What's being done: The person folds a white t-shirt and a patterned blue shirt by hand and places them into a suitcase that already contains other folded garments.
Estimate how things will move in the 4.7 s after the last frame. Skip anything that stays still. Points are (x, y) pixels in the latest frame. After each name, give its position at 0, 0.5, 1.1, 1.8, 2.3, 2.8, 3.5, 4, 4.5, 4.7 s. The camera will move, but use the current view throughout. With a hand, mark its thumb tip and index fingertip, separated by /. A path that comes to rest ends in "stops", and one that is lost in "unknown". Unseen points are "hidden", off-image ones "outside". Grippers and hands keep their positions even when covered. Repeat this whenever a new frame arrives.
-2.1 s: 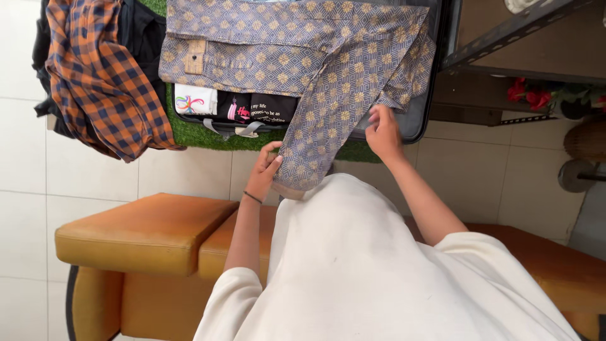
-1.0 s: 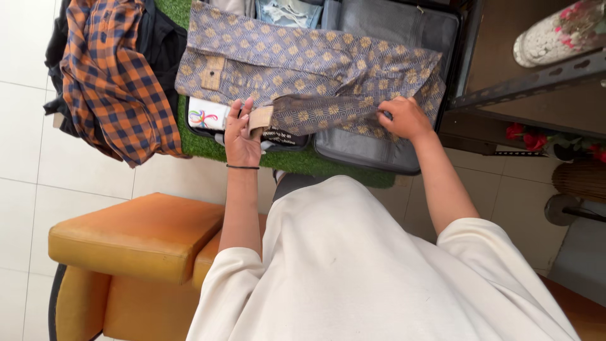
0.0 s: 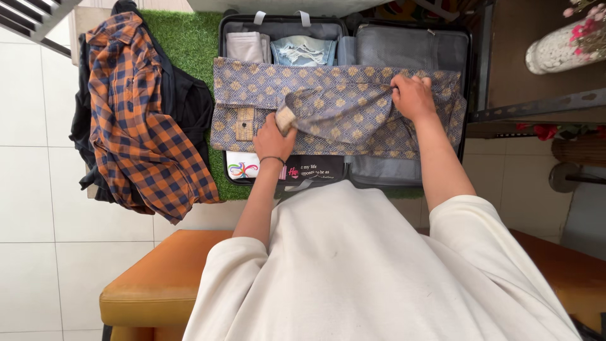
blue and gold patterned shirt: (339, 110) (335, 111) (338, 112) (341, 111) (344, 111) (346, 112) (351, 110) (352, 113) (367, 115) (373, 112)
left hand: (294, 130)/(274, 115) (265, 107)/(270, 114) (312, 118)/(305, 96) (313, 118)/(303, 96) (313, 119)/(304, 97) (314, 122)/(302, 99) (238, 102)/(220, 105) (249, 102)/(238, 101) (317, 118)/(311, 100) (276, 104)/(273, 83)
right hand: (394, 91)/(394, 87) (393, 97)/(403, 82) (346, 117)/(358, 93) (438, 109)/(444, 98) (435, 98)/(435, 87) (409, 115)/(420, 96) (299, 130)/(292, 115) (277, 122)/(277, 110) (314, 92)/(306, 87) (300, 110)/(302, 90)

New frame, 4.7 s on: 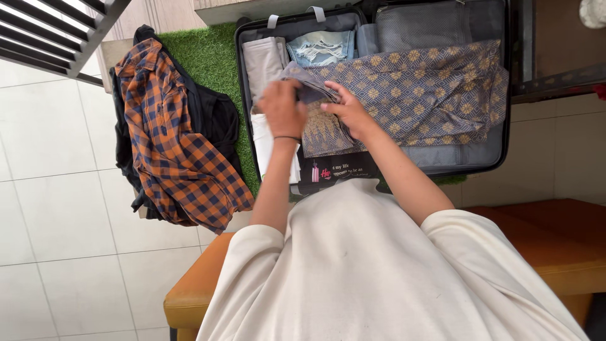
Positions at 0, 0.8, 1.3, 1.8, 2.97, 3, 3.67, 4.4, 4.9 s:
left hand: (299, 104)/(293, 83) (274, 73)/(279, 87) (286, 89)/(264, 59) (276, 73)/(268, 69) (292, 86)/(291, 70) (295, 87)/(293, 72) (358, 122)/(346, 98) (334, 103)/(324, 89) (329, 108)/(318, 93)
right hand: (324, 107)/(324, 85) (304, 103)/(299, 101) (297, 105)/(293, 105) (291, 107)/(294, 105) (323, 102)/(323, 92) (327, 101)/(327, 90) (370, 96)/(378, 76) (339, 107)/(347, 82) (374, 105)/(394, 81)

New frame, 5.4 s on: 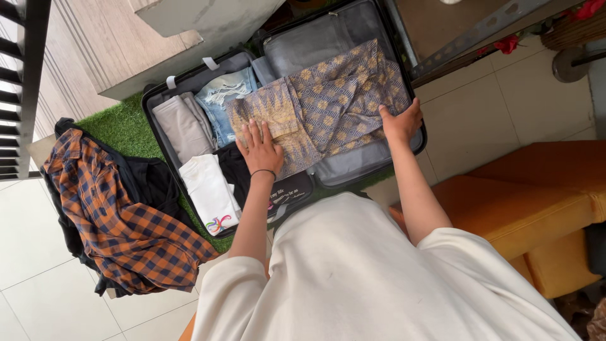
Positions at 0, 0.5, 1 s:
left hand: (275, 142)/(263, 119) (373, 69)/(363, 49) (389, 64)/(380, 57)
right hand: (382, 108)/(420, 98) (389, 117)/(403, 109) (390, 119)/(390, 113)

